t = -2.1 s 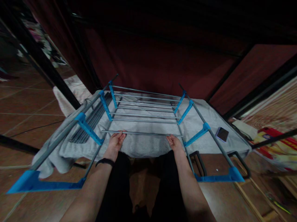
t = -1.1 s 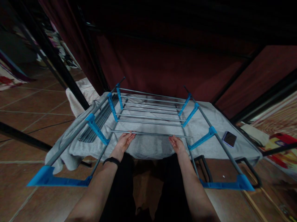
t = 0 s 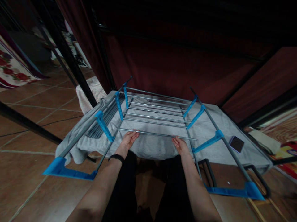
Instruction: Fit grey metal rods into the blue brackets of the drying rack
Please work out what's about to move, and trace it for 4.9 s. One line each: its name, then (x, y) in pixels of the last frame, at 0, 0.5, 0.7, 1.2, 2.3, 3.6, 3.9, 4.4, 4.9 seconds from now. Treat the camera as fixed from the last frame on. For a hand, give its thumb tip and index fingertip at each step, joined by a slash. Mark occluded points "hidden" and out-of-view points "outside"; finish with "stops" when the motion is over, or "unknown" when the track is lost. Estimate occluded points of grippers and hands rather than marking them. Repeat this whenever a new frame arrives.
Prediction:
grey metal rod: (156, 134) (156, 133) (155, 133) (157, 134) (156, 135) (163, 117) (164, 113) (160, 128) (156, 133)
left hand: (136, 133)/(135, 131) (137, 132)/(136, 130) (138, 132)/(138, 130) (139, 134)/(137, 133) (140, 134)/(138, 134) (166, 119)/(168, 115) (169, 114)/(171, 106) (166, 132)/(166, 129) (159, 136)/(162, 135)
right hand: (175, 137)/(178, 137) (175, 136)/(178, 137) (175, 136)/(178, 137) (175, 135)/(178, 137) (176, 136)/(179, 138) (177, 133)/(174, 136) (180, 133)/(176, 133) stops

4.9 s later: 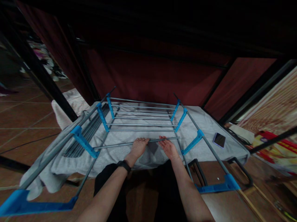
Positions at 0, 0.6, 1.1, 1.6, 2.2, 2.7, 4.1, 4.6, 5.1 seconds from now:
grey metal rod: (144, 141) (145, 145) (147, 146) (148, 146) (147, 147) (147, 144) (145, 145) stops
left hand: (147, 144)/(150, 143) (132, 146)/(134, 148) (122, 150)/(127, 149) (123, 150)/(127, 144) (120, 151)/(123, 148) (117, 149)/(119, 146) (114, 149)/(114, 146) (114, 148)/(115, 147) (117, 146)/(118, 144)
right hand: (164, 140)/(165, 138) (172, 142)/(172, 143) (174, 145)/(174, 144) (174, 144)/(175, 143) (175, 144)/(176, 143) (174, 141)/(176, 141) stops

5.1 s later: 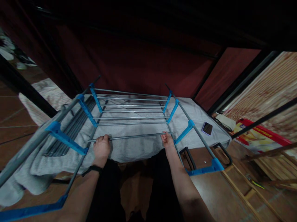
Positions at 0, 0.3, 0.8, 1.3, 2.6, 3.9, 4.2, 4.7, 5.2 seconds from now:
left hand: (108, 140)/(108, 139) (107, 141)/(109, 140) (107, 143)/(110, 140) (108, 144)/(112, 140) (110, 142)/(111, 141) (113, 141)/(111, 141) stops
right hand: (167, 131)/(167, 133) (165, 133)/(166, 134) (168, 135)/(167, 135) (169, 135)/(169, 135) (160, 134)/(163, 134) (161, 132)/(163, 133) (163, 133)/(164, 134) (164, 133)/(165, 133) (166, 132)/(168, 134)

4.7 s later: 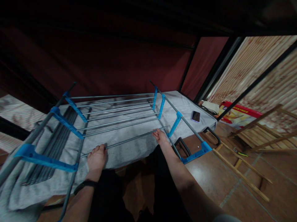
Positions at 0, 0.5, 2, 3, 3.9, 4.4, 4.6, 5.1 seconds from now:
left hand: (106, 150)/(104, 149) (106, 149)/(104, 148) (104, 150)/(107, 148) (103, 154)/(108, 149) (102, 150)/(103, 149) (98, 151)/(96, 150) (98, 152)/(94, 152) (94, 154)/(93, 152)
right hand: (157, 129)/(157, 130) (158, 128)/(160, 130) (154, 130)/(156, 132) (154, 134)/(155, 133) (154, 128)/(156, 130) (156, 126)/(158, 130) (157, 125)/(159, 128) (158, 124)/(158, 124)

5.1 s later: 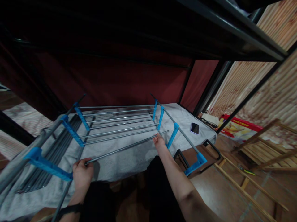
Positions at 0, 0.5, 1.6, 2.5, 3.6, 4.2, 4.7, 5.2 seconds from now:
grey metal rod: (135, 144) (133, 144) (129, 146) (126, 147) (127, 146) (131, 143) stops
left hand: (92, 162)/(92, 160) (89, 160)/(85, 161) (91, 157)/(90, 158) (93, 156)/(92, 156) (89, 158)/(87, 158) (88, 159)/(87, 158) (88, 161)/(87, 159) (87, 160)/(78, 158)
right hand: (157, 134)/(157, 134) (155, 134)/(156, 135) (155, 137)/(157, 136) (154, 139)/(155, 138) (154, 138)/(155, 137) (160, 134)/(159, 133) (164, 133)/(161, 132) (162, 132)/(163, 131)

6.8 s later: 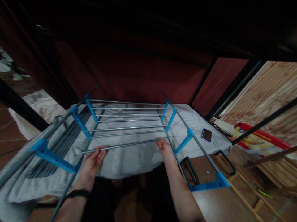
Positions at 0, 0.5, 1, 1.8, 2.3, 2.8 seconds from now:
left hand: (100, 150)/(98, 149) (101, 151)/(99, 149) (98, 150)/(99, 149) (95, 150)/(96, 149) (95, 150)/(96, 151) (92, 151)/(93, 152)

